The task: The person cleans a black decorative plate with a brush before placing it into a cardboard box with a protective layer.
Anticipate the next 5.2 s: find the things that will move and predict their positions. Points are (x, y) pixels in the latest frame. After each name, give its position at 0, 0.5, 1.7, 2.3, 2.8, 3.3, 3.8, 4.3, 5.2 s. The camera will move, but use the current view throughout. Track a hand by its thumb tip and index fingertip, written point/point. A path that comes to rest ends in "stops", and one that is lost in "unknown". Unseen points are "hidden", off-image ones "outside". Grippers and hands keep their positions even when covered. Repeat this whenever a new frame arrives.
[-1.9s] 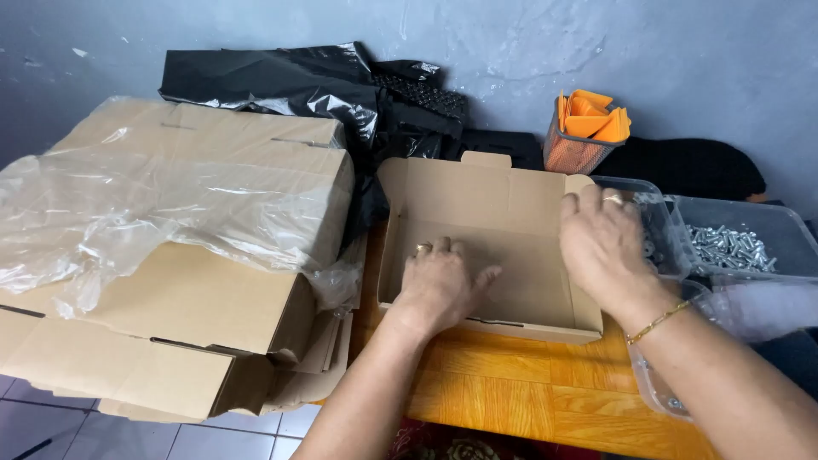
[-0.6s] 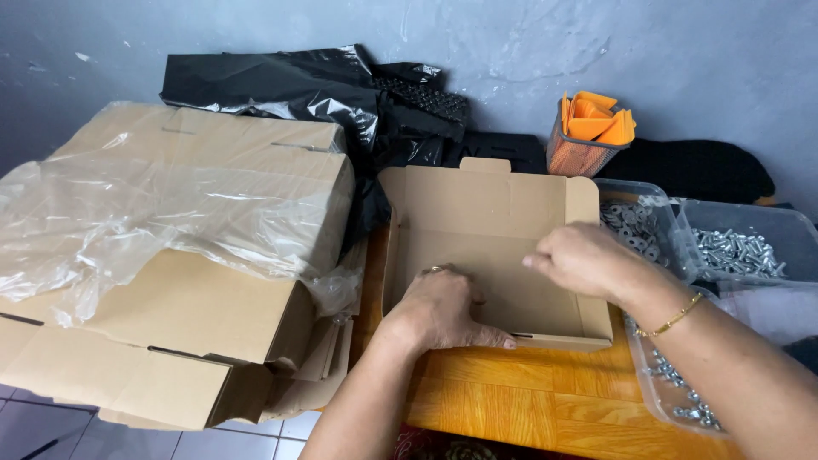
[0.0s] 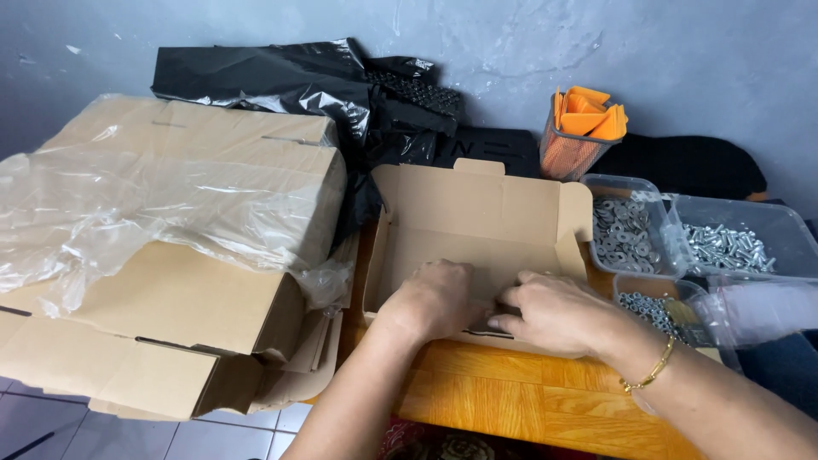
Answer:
black slotted plate with N cutout: (483, 147) (483, 147) (483, 147) (483, 147) (483, 147) (483, 147) (461, 140) (463, 139) (457, 129)
left hand: (486, 312)/(466, 296) (513, 351)/(476, 298) (488, 338)/(478, 290) (492, 343)/(473, 303) (488, 345)/(461, 316) (500, 350)/(458, 303) (510, 354)/(470, 296) (502, 286)/(464, 268) (499, 296)/(461, 276)
right hand: (495, 325)/(507, 315) (524, 239)/(530, 228) (476, 151)/(495, 169) (474, 158)/(501, 187) (489, 171)/(497, 173) (483, 161)/(498, 179) (487, 172)/(499, 151) (500, 172)/(496, 165) (458, 157)/(478, 150)

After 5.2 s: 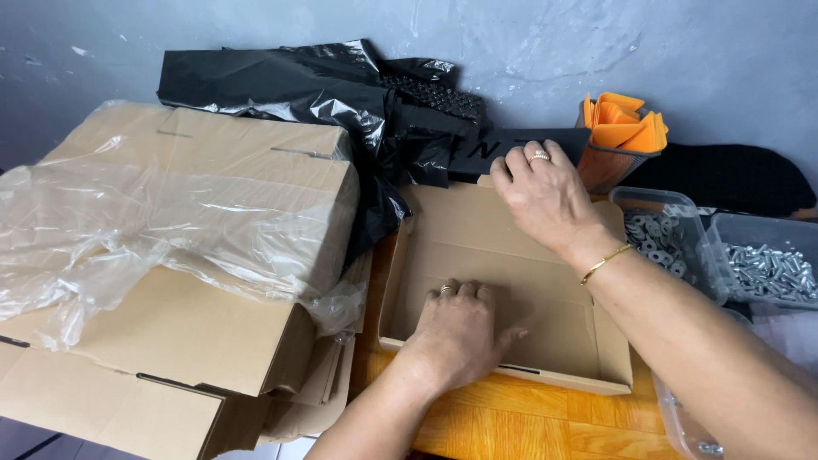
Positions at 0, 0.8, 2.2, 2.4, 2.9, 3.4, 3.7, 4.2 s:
open cardboard mailer box: (504, 281) (507, 286) (521, 302) (521, 298) (515, 284) (511, 288) (518, 282) (509, 282)
black slotted plate with N cutout: (488, 149) (567, 188) (531, 264) (526, 251) (510, 248) (497, 249) stops
left hand: (527, 326)/(484, 300) (523, 408)/(512, 306) (404, 249)/(416, 224) (402, 243)/(402, 232) (396, 239)/(401, 228) (388, 242)/(392, 234) stops
right hand: (484, 174)/(506, 166) (651, 175)/(613, 176) (634, 372)/(675, 341) (611, 328)/(638, 305) (577, 303)/(592, 278) (578, 299)/(591, 280) (594, 281)/(595, 261) (571, 276)/(592, 260)

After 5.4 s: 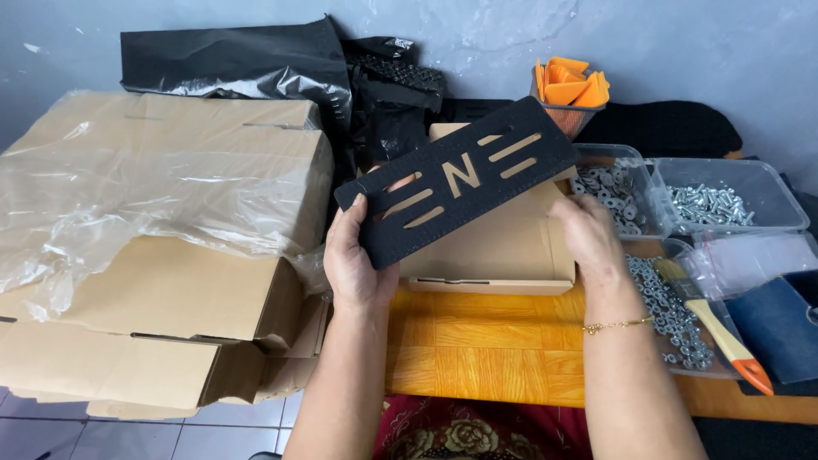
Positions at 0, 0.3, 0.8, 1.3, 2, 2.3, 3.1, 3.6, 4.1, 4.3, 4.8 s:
open cardboard mailer box: (476, 224) (478, 224) (492, 237) (507, 237) (477, 212) (455, 159) (447, 151) stops
black slotted plate with N cutout: (460, 178) (460, 176) (456, 173) (452, 168) (462, 179) (459, 184) (485, 200) (511, 267) (507, 267) (499, 265) (493, 255)
paintbrush with orange-tipped handle: (716, 328) (716, 328) (716, 328) (716, 328) (716, 328) (716, 328) (716, 328) (696, 293) (708, 320) (720, 313) (616, 261)
left hand: (362, 194)/(369, 185) (362, 190)/(369, 181) (359, 189)/(366, 177) (342, 203)/(362, 179) (359, 188)/(367, 180) (361, 191)/(371, 184) (386, 196)/(395, 188) (427, 242)/(442, 230) (435, 247)/(452, 230) (431, 234)/(446, 228) (426, 241)/(421, 209)
right hand: (551, 205)/(556, 201) (523, 177)/(521, 189) (546, 206)/(562, 201) (579, 239)/(586, 210) (556, 186)/(573, 170) (568, 136)/(555, 158) (567, 151)/(563, 142) (690, 281)/(698, 289) (699, 334)/(719, 324) (741, 334)/(736, 322) (625, 294)/(629, 280)

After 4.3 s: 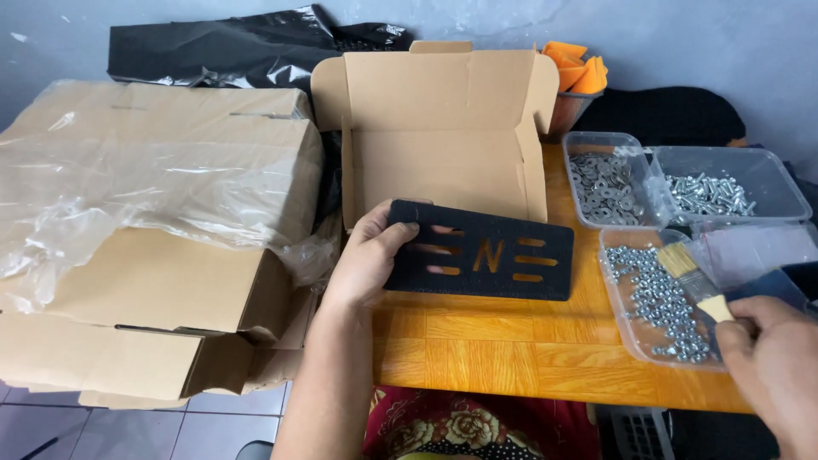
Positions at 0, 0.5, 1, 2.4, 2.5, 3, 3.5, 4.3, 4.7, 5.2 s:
black slotted plate with N cutout: (484, 254) (479, 245) (465, 224) (476, 236) (480, 241) (470, 241) (478, 245) (462, 247) (462, 248) (487, 262)
paintbrush with orange-tipped handle: (713, 304) (603, 254) (557, 233) (523, 307) (554, 233) (472, 209) (474, 228) (479, 301) (487, 291) (584, 286)
left hand: (416, 223)/(431, 217) (412, 231)/(407, 198) (386, 165)/(399, 182) (391, 148)/(420, 139) (392, 148)/(424, 140) (383, 150)/(426, 143) (393, 153)/(427, 150) (393, 154)/(393, 171) (390, 160)/(391, 175) (407, 230)/(389, 179)
right hand: (731, 325)/(727, 313) (610, 284)/(614, 270) (536, 252)/(526, 221) (492, 318)/(491, 310) (530, 247)/(534, 221) (456, 225)/(453, 198) (452, 239)/(446, 223) (480, 327)/(457, 308) (496, 329)/(466, 305) (582, 278)/(578, 267)

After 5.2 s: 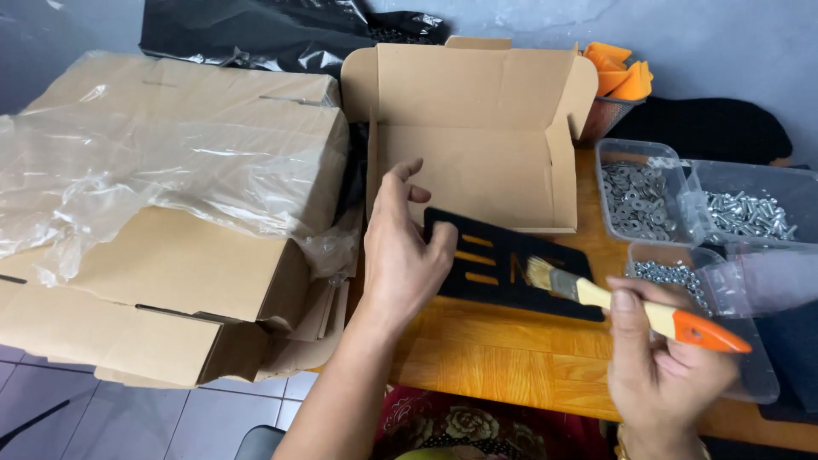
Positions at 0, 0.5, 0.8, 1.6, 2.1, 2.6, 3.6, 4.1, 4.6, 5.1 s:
black slotted plate with N cutout: (518, 268) (502, 278) (506, 266) (502, 248) (508, 224) (497, 217) (489, 228) (483, 236) (486, 240) (488, 242)
paintbrush with orange-tipped handle: (620, 302) (617, 272) (614, 254) (601, 233) (607, 234) (555, 225) (570, 268) (584, 310) (631, 318) (576, 331)
left hand: (437, 230)/(421, 175) (431, 254)/(434, 233) (452, 252)/(423, 198) (440, 210)/(439, 179) (450, 184)/(449, 173) (442, 167)/(451, 145) (431, 168)/(436, 157) (429, 173)/(429, 153) (432, 172)/(432, 150) (438, 174)/(438, 150)
right hand: (621, 294)/(617, 282) (599, 261)/(599, 257) (610, 235)/(620, 266) (597, 221)/(595, 230) (602, 218)/(613, 266) (547, 213)/(548, 219) (576, 310)/(557, 274) (578, 335)/(564, 318) (613, 322)/(614, 321) (553, 362)/(548, 321)

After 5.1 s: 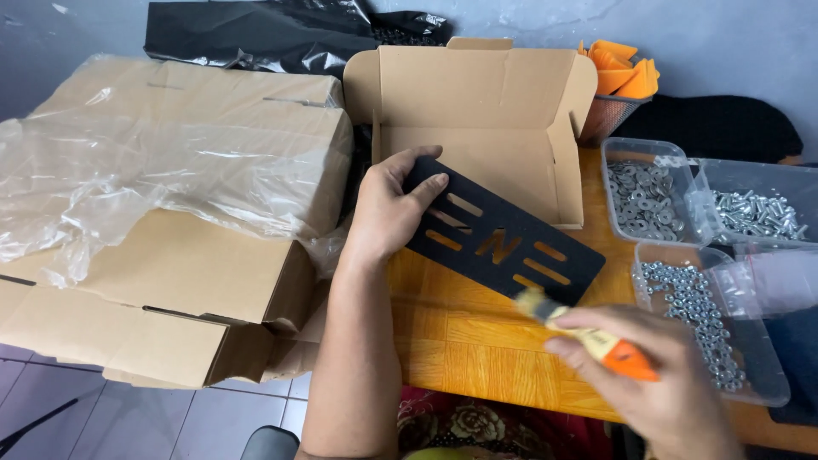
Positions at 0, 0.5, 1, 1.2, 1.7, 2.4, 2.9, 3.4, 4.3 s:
paintbrush with orange-tipped handle: (585, 335) (653, 348) (648, 318) (553, 303) (522, 257) (559, 251) (590, 281) (568, 296) (604, 303)
left hand: (445, 177)/(444, 152) (442, 177)/(444, 156) (437, 175)/(433, 148) (436, 174)/(436, 148) (427, 163)/(443, 171) (405, 129)/(423, 192) (436, 157)/(413, 192) (435, 155)/(413, 192) (426, 153)/(406, 192)
right hand: (562, 366)/(557, 325) (615, 340)/(629, 328) (619, 325)/(631, 303) (542, 340)/(531, 307) (502, 276)/(504, 256) (543, 239)/(539, 254) (566, 271)/(571, 290) (548, 292)/(552, 310) (594, 303)/(590, 299)

